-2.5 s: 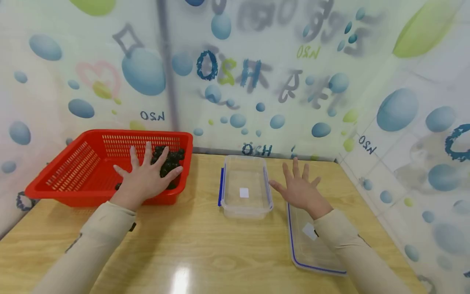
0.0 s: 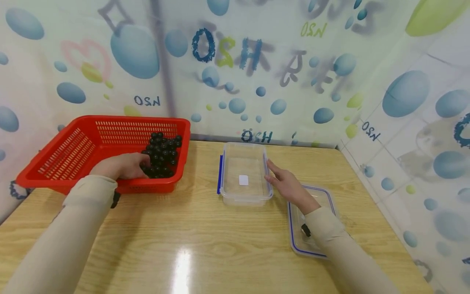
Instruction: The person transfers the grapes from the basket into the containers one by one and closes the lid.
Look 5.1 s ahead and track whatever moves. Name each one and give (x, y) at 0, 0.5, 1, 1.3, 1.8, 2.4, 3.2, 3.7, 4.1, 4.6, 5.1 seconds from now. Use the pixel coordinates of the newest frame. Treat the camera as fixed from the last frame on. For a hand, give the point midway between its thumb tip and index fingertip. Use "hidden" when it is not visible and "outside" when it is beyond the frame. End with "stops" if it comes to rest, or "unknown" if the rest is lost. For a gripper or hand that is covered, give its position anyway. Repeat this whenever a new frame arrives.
elongated bunch of dark grapes: (156, 171) (137, 132) (211, 129) (242, 146) (250, 153) (251, 162) (249, 164) (249, 159) stops
left hand: (147, 175) (129, 133) (198, 129) (232, 145) (244, 153) (249, 164) (248, 167) (214, 128) (172, 129) unknown

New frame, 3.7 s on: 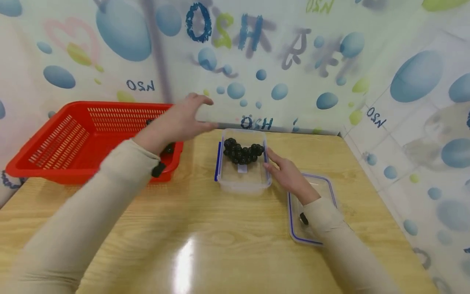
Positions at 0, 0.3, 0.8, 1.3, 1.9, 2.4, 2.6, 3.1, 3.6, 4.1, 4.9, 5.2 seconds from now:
rounded bunch of dark grapes: (166, 147) (166, 147) (164, 142) (163, 138) (156, 128) (152, 108) (163, 105) (196, 110) (231, 132) (250, 156) (249, 167) (250, 168)
left hand: (211, 116) (167, 117) unknown

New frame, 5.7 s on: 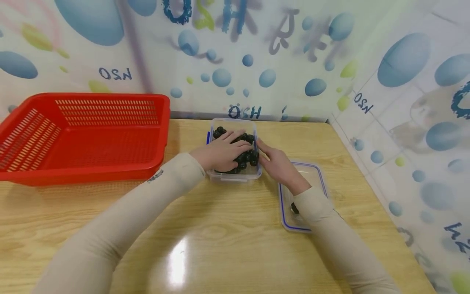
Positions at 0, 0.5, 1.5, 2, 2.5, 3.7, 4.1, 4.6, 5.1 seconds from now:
clear plastic lid with blue seal: (305, 196) (305, 196) (305, 196) (305, 196) (305, 196) (308, 198) (284, 157) (233, 143) (236, 126)
left hand: (241, 156) (238, 155) (250, 161) (250, 161) (256, 148) (273, 199) (249, 154) (202, 139) (202, 125)
right hand: (252, 146) (252, 146) (253, 145) (252, 145) (279, 142) (326, 190) (307, 151) (256, 135) (261, 119)

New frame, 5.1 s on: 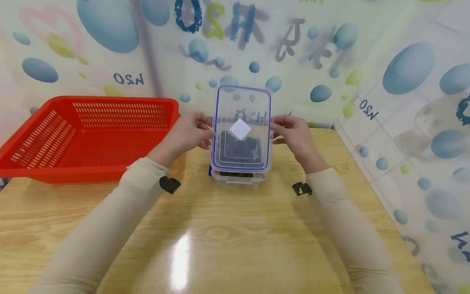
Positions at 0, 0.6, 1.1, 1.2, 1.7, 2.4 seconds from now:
clear plastic lid with blue seal: (242, 130) (249, 126) (241, 146) (242, 147) (240, 149) hidden
left hand: (209, 129) (214, 119) (221, 134) (222, 135) (219, 138) unknown
right hand: (266, 124) (277, 123) (262, 139) (261, 141) (257, 142) unknown

